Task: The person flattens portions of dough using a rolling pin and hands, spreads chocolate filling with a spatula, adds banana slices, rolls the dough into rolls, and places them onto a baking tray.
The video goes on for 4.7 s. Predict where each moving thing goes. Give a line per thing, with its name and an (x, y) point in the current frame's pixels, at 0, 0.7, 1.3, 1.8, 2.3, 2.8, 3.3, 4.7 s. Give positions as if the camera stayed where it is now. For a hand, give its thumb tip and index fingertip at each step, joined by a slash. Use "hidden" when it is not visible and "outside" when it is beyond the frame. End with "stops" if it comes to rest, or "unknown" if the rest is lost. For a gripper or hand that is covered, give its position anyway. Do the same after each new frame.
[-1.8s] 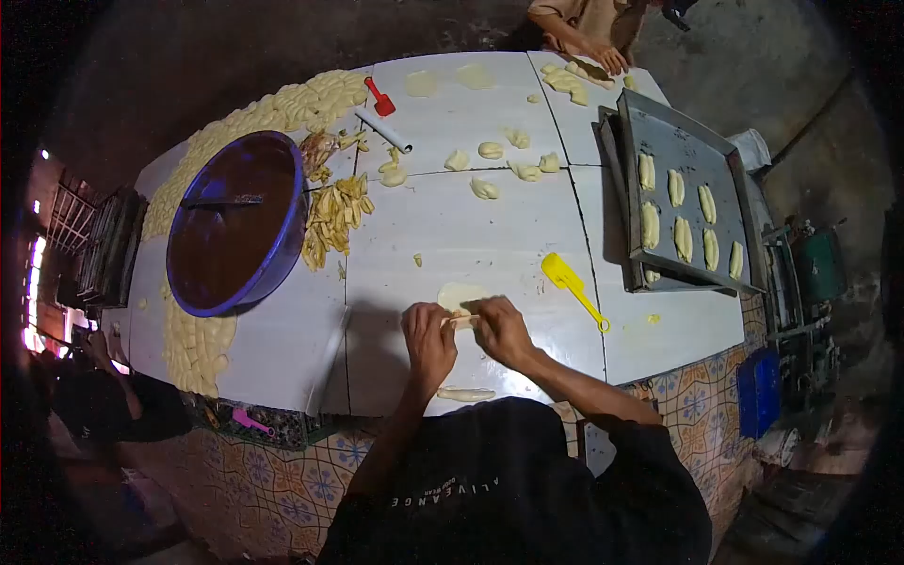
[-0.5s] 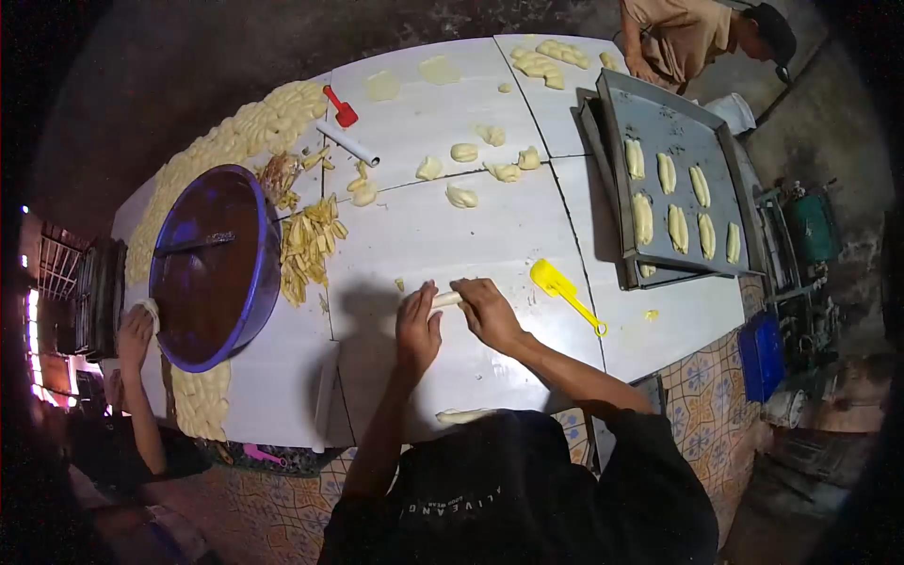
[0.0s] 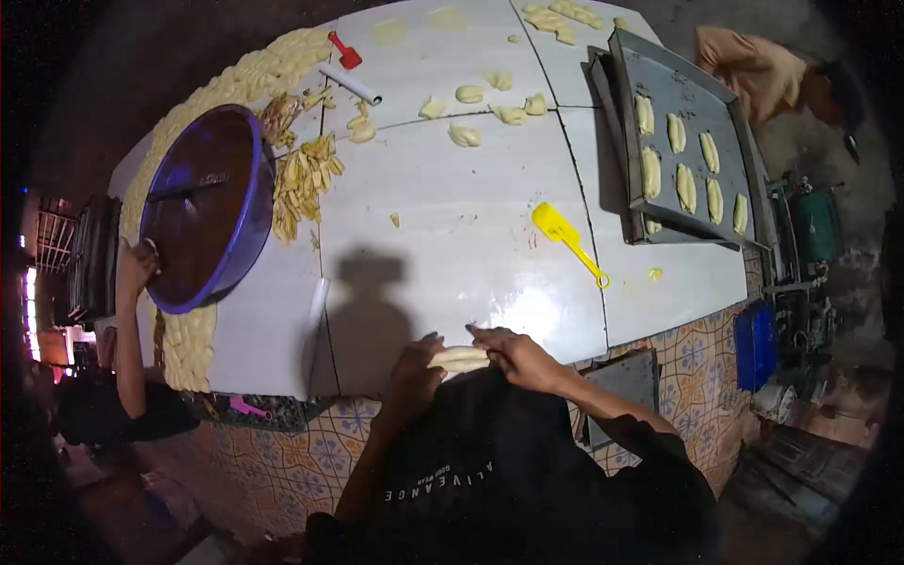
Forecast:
filled dough roll: (458, 355) (435, 313) (726, 139) (734, 166) stops
filled dough roll: (459, 364) (431, 323) (726, 139) (731, 169) stops
pale dough portion: (463, 136) (463, 136) (463, 136) (463, 136) (463, 136) (463, 136) (463, 136) (453, 306)
left hand: (440, 373)/(440, 338) (377, 330)/(364, 309) (421, 308)/(409, 285) (415, 316)/(401, 295) (386, 346)/(375, 326) (372, 350)/(358, 336) (366, 349)/(353, 339) (469, 331)/(440, 279)
right hand: (489, 358)/(470, 328) (442, 332)/(431, 304) (744, 144)/(746, 132) (741, 199)/(753, 192) (633, 294)/(650, 279) (407, 358)/(391, 321) (419, 360)/(400, 341) (461, 315)/(450, 281)

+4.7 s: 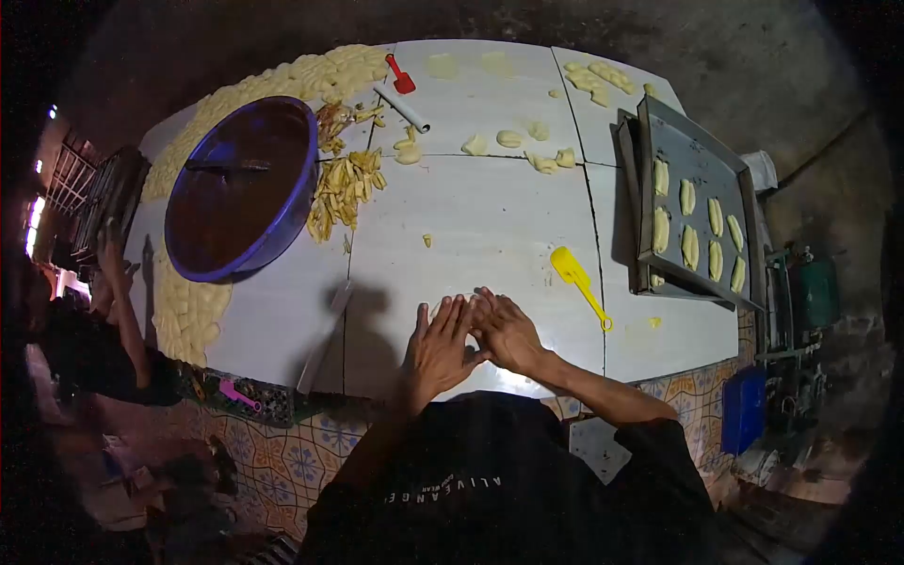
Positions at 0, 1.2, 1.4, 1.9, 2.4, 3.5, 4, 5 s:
yellow plastic spatula: (578, 280) (578, 280) (578, 280) (574, 270) (342, 203) (388, 244) (488, 315) (586, 270)
white rolling pin: (323, 336) (459, 303) (454, 274) (433, 271) (322, 361) stops
pale dough portion: (468, 328) (469, 323) (463, 310) stops
left hand: (482, 350)/(463, 299) (440, 295)/(417, 264) (427, 237)/(405, 209) (437, 279)/(456, 236) (341, 364)/(319, 337) (337, 362)/(323, 339) (328, 357)/(317, 333) (342, 360)/(322, 336)
right hand: (476, 335)/(472, 303) (483, 285)/(479, 267) (478, 247)/(478, 233) (573, 289)/(585, 275) (338, 208)/(343, 208) (382, 227)/(364, 239) (496, 336)/(484, 312) (345, 218)/(349, 208)

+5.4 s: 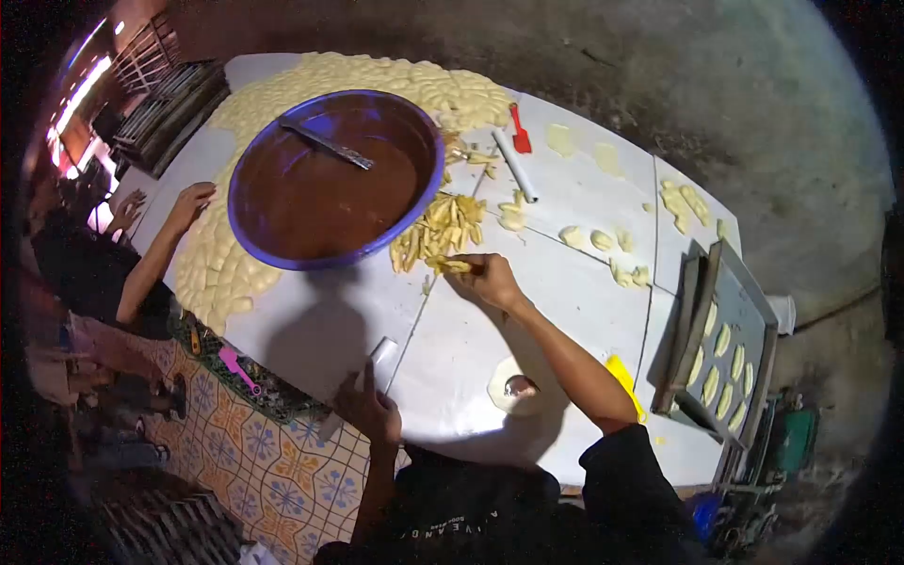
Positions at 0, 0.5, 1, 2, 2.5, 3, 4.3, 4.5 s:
pale dough portion: (516, 386) (516, 386) (516, 386) (517, 377) (522, 376) (530, 356) (504, 447) (504, 447)
pale dough portion: (621, 275) (621, 275) (621, 275) (621, 275) (621, 275) (621, 275) (606, 301) (551, 377)
banana slice: (455, 266) (512, 352) (514, 373) hidden hidden hidden hidden hidden
left hand: (375, 392)/(367, 361) (375, 392)/(368, 360) (488, 379)/(495, 363) (502, 390)/(511, 377) (512, 401)/(505, 374) (511, 349)/(516, 322) (491, 384)/(497, 372) (542, 384)/(547, 368)
right hand: (457, 275)/(454, 259) (515, 357)/(508, 345) (525, 378)/(523, 369) (527, 389)/(524, 379) (530, 394)/(537, 372) (551, 345)/(555, 329) (611, 300)/(608, 292) (562, 378)/(555, 364)

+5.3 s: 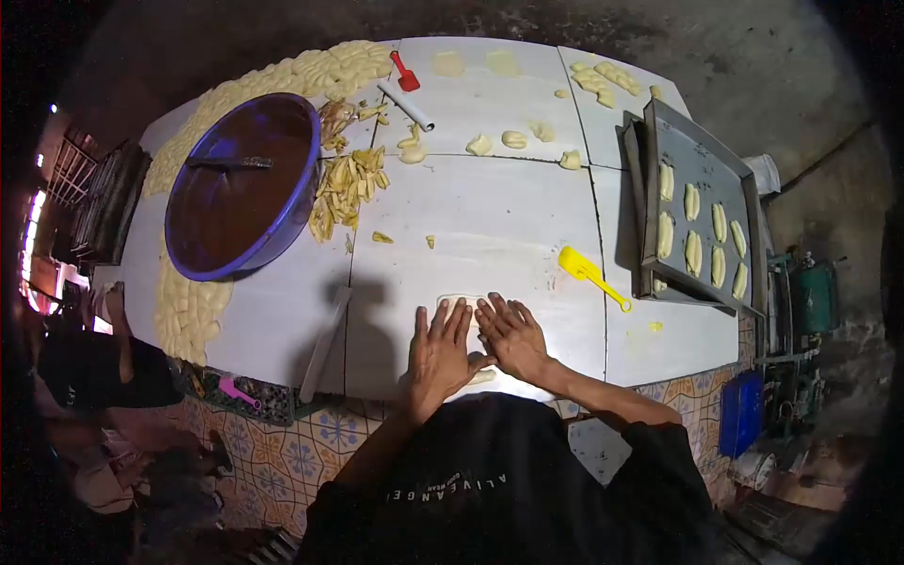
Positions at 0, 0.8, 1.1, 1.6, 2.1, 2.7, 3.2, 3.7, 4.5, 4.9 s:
yellow plastic spatula: (590, 274) (590, 274) (590, 274) (590, 274) (582, 272) (313, 207) (293, 213) (329, 227) (488, 321) (570, 276)
white rolling pin: (325, 345) (460, 306) (458, 338) (463, 262) (425, 271) (323, 362) (317, 363) (328, 367) (311, 366) (315, 366)
left hand: (493, 355)/(468, 306) (432, 322)/(443, 301) (436, 346)/(435, 321) (445, 205)/(423, 174) (431, 281)/(446, 236) (333, 366)/(319, 337) (328, 359)/(317, 337) (337, 366)/(328, 342) (322, 354)/(314, 333) (325, 359)/(311, 333)
right hand: (486, 339)/(482, 310) (491, 317)/(492, 299) (493, 348)/(496, 327) (501, 244)/(505, 228) (585, 283)/(591, 271) (300, 203)/(306, 198) (282, 213)/(283, 210) (319, 210)/(318, 208) (497, 349)/(490, 324) (550, 278)/(552, 262)

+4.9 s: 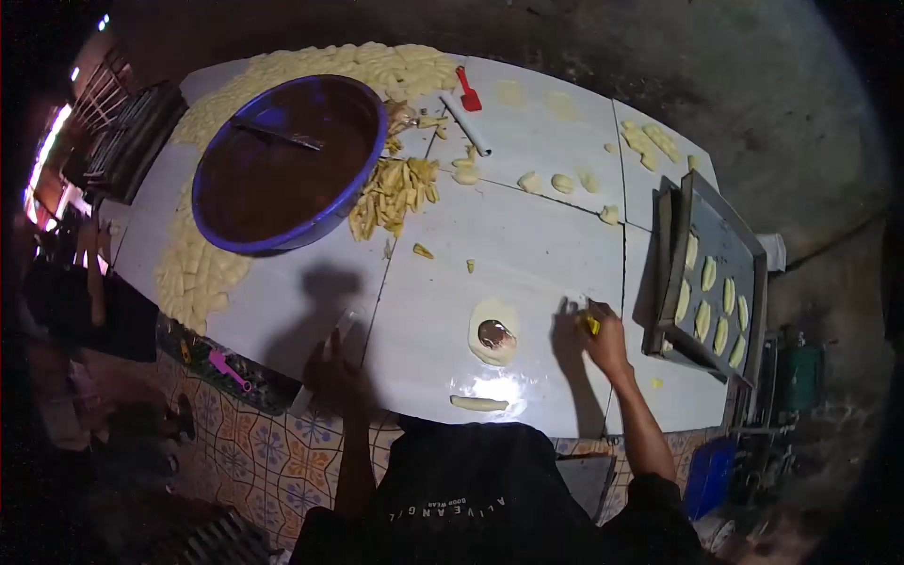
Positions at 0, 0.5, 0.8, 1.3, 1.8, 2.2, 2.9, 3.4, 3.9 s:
yellow plastic spatula: (590, 323) (607, 336) stops
white rolling pin: (325, 363) (323, 364) (321, 360) (342, 331) stops
pale dough portion: (479, 404) (479, 404) (479, 404) (479, 404) (479, 404) (479, 404) (479, 404) (483, 409) (489, 364)
pale dough portion: (493, 332) (493, 332) (493, 332) (491, 333) (487, 321) (492, 320) (501, 301) (482, 399) (492, 355)
banana slice: (422, 251) (415, 264) (457, 296) (495, 335) hidden hidden hidden hidden hidden
left hand: (340, 359)/(333, 331) (340, 359)/(332, 331) (342, 352)/(332, 329) (478, 361)/(482, 346) (475, 327)/(484, 313) (474, 331)/(484, 315) (493, 298)/(498, 268) (458, 399)/(473, 370) (454, 380)/(456, 337)
right hand: (579, 323)/(583, 309) (420, 269)/(411, 254) (464, 305)/(454, 294) (511, 356)/(504, 347) (509, 333)/(503, 322) (510, 337)/(512, 318) (518, 303)/(525, 283) (506, 399)/(498, 381) (511, 384)/(514, 352)

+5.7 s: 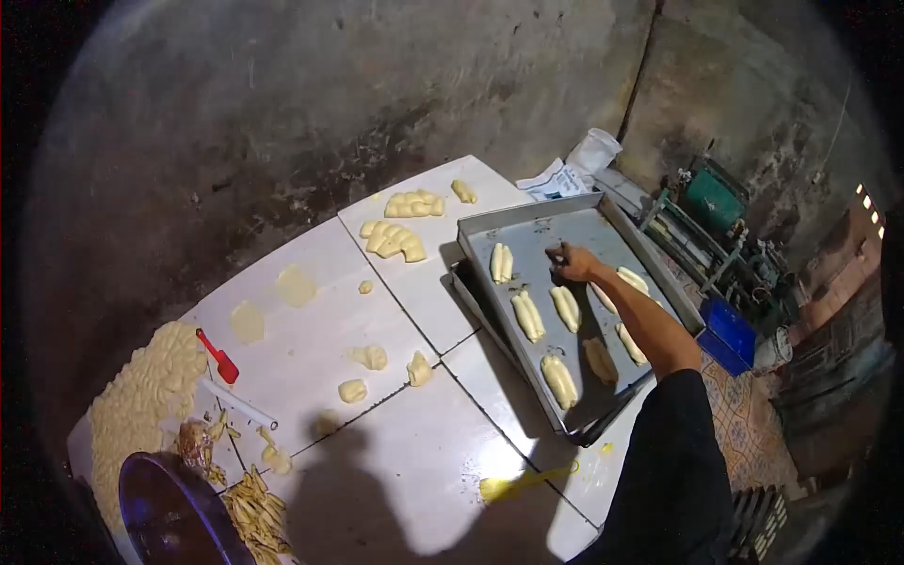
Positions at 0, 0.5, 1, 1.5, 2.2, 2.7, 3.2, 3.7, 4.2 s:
pale dough portion: (323, 424) (323, 424) (323, 424) (323, 424) outside outside outside outside outside
left hand: outside/(364, 564) outside outside outside outside outside outside outside outside
right hand: (555, 271)/(552, 258) outside outside/(406, 563) outside outside outside outside outside outside

